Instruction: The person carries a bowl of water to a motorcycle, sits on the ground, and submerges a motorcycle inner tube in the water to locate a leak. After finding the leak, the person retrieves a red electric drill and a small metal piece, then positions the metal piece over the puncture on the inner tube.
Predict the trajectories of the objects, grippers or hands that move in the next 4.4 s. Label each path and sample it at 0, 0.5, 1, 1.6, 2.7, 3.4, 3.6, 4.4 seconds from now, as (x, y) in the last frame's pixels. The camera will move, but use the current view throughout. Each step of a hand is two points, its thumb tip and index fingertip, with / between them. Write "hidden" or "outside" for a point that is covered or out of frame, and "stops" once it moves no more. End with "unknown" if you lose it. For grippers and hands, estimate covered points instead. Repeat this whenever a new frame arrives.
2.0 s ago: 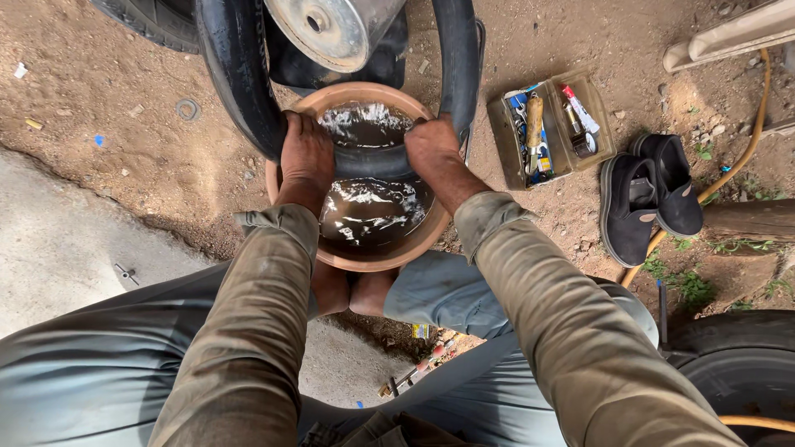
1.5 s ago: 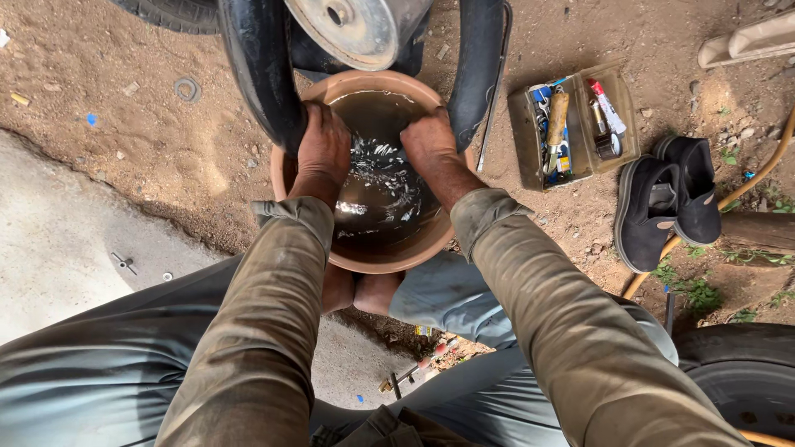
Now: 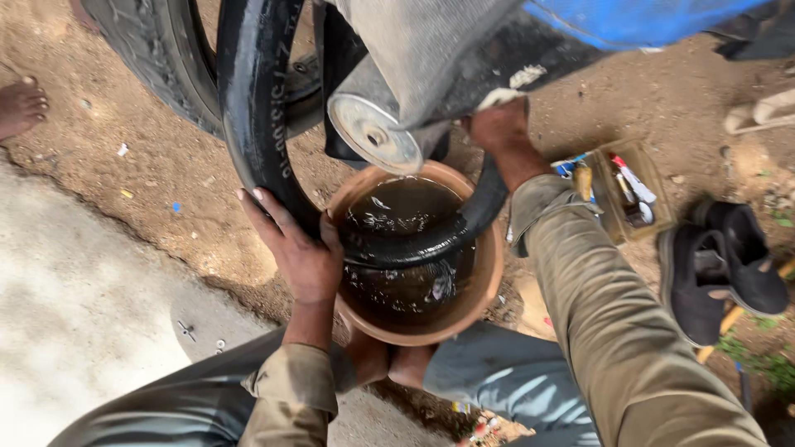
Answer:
black rubber inner tube: (379, 252) (381, 248) (398, 257) (407, 271) (411, 235) (335, 178) (336, 176) (413, 251)
left hand: (326, 213)/(255, 188) (275, 116)/(248, 3) (332, 32)/(331, 2) (352, 266)/(337, 199) (377, 211)/(367, 198) (380, 214)/(369, 199) (382, 215)/(372, 199) (371, 228)/(365, 198)
right hand: (466, 114)/(475, 93) (491, 141)/(483, 120) (524, 247)/(525, 238) (468, 275)/(473, 240) (463, 227)/(467, 223) (459, 225)/(464, 222) (458, 225)/(463, 220) (462, 251)/(468, 233)

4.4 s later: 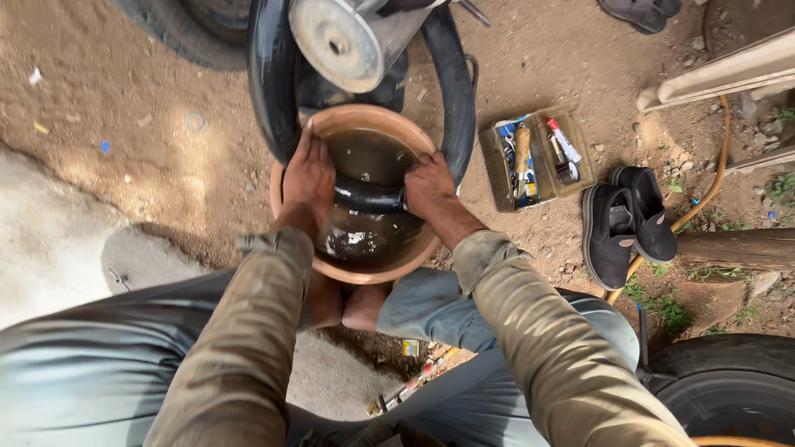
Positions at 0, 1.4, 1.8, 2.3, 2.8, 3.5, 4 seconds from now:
black rubber inner tube: (369, 197) (346, 220) (360, 210) (362, 192) (363, 180) (284, 116) (285, 116)
left hand: (328, 173)/(322, 143) (310, 155)/(297, 109) (316, 187)/(308, 159) (322, 161)/(314, 149) (327, 161)/(317, 159) (332, 162)/(320, 148) (333, 164)/(321, 150)
right hand: (415, 198)/(421, 182) (426, 191)/(435, 183) (428, 212)/(432, 183) (419, 192)/(419, 178) (421, 172)/(425, 175) (405, 179)/(409, 175) (407, 178)/(413, 175)

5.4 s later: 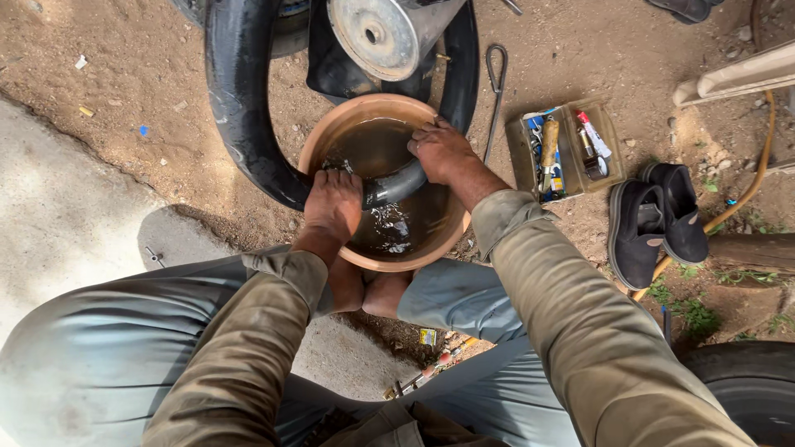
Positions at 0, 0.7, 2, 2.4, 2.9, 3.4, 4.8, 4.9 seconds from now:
black rubber inner tube: (273, 171) (296, 161) (255, 178) (251, 189) (256, 187) (291, 180) (258, 200) (252, 200)
left hand: (349, 196)/(346, 184) (364, 197)/(359, 186) (370, 202)/(362, 181) (359, 191)/(349, 184) (357, 186)/(345, 183) (363, 187)/(349, 183) (367, 212)/(339, 189) (367, 215)/(337, 193)
right hand: (432, 163)/(416, 152) (417, 159)/(415, 155) (412, 182)/(398, 164) (434, 155)/(415, 122) (412, 145)/(403, 135) (409, 135)/(407, 131) (444, 231)/(450, 194) (440, 242)/(441, 213)

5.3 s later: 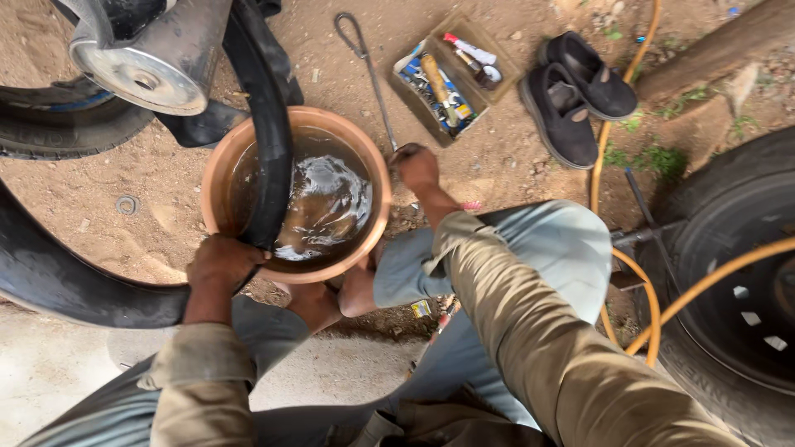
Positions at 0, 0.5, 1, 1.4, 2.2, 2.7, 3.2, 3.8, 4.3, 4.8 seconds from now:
black rubber inner tube: (149, 304) (283, 208) (283, 209) (165, 303) (180, 286) (143, 96) (130, 89) (132, 87) (138, 82) (140, 91)
tiny thin stick: hidden hidden hidden hidden hidden hidden (182, 117) (160, 123) (163, 116) hidden
left hand: (269, 260)/(239, 257) (282, 248)/(262, 237) (282, 250)/(259, 240) (280, 250)/(264, 243) (304, 265)/(291, 218) (111, 181)/(49, 117) (95, 166)/(68, 97) (96, 162)/(65, 90) (110, 166)/(71, 89) (113, 181)/(94, 110)
right hand: (397, 153)/(395, 157) (383, 120)/(386, 116) (381, 105)/(386, 105) (352, 182)/(347, 178) (341, 174)/(334, 167) (280, 142)/(272, 131) (197, 120)/(193, 109) (174, 131)/(181, 131) (173, 129)/(183, 128) (173, 115)/(189, 113)

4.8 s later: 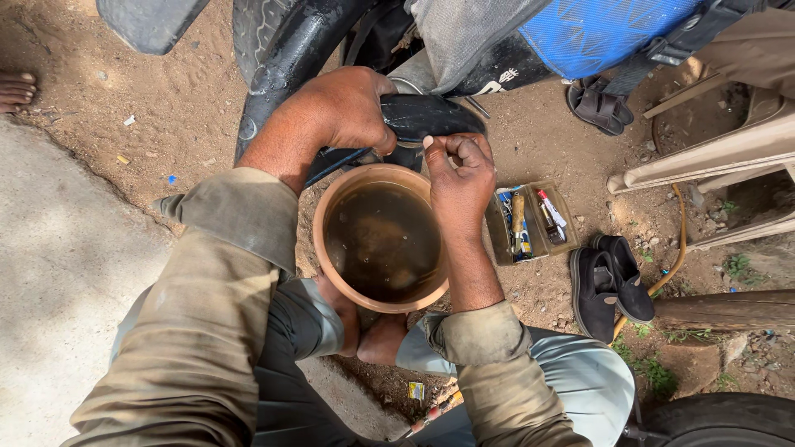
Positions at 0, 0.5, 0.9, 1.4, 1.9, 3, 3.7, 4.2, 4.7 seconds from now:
black rubber inner tube: (410, 117) (295, 187) (312, 207) (319, 199) (285, 168) (253, 144) (239, 167) stops
round terracotta-colored water bowl: (386, 238) (386, 238) (386, 238) (380, 232) (375, 232) (457, 228) (436, 224) (423, 242) (586, 279)
left hand: (380, 153)/(388, 112) (411, 208)/(410, 178) (385, 264)/(384, 242) (350, 236)/(281, 176) (330, 213)/(293, 186) (250, 191)/(206, 165) (387, 212)/(359, 195) (367, 223)/(366, 219) (508, 240)/(497, 237)
right hand: (429, 140)/(434, 144) (428, 209)/(460, 155) (410, 280)/(427, 237) (429, 273)/(418, 277) (401, 283)/(400, 283) (465, 289)/(464, 291) (447, 289)/(448, 289) (440, 324)/(443, 320) (637, 384)/(637, 385)

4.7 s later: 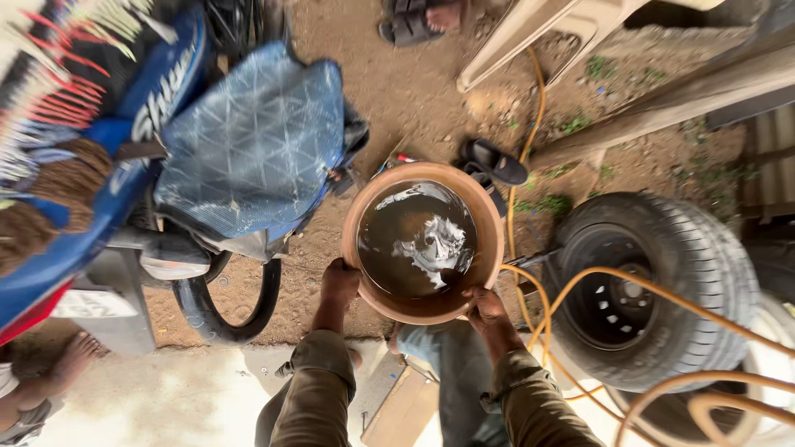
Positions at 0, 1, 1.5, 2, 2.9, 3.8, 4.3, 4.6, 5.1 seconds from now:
round terracotta-colored water bowl: (422, 243) outside outside outside outside outside outside outside outside
left hand: (359, 270)/(356, 267) outside outside outside outside outside outside outside outside
right hand: (467, 286)/(467, 287) (613, 24)/(600, 22) outside outside outside outside outside outside outside

